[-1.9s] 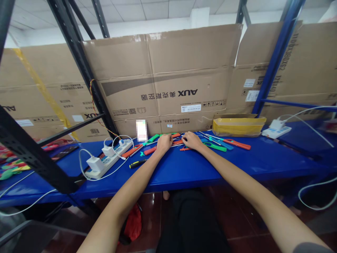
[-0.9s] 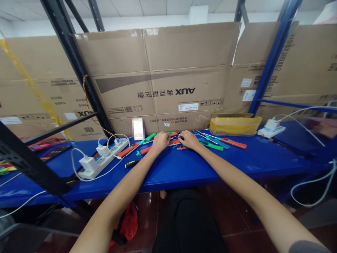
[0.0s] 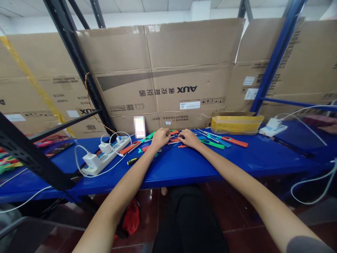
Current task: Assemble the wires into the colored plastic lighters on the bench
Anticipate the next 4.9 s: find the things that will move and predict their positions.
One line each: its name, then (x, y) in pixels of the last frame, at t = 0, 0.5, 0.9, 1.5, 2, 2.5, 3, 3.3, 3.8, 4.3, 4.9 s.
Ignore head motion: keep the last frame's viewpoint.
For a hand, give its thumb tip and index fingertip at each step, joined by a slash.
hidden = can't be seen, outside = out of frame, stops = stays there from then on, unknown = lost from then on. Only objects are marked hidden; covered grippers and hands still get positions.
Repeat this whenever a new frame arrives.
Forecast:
right hand: (179, 138)/(178, 138) (178, 137)/(178, 140) (174, 137)/(174, 138) (176, 129)/(175, 131) (175, 128)/(175, 127) (179, 119)/(178, 118) (172, 130)/(170, 131) (172, 130)/(171, 130) (171, 129)/(171, 130) (171, 130)/(172, 131) (169, 131)/(170, 132)

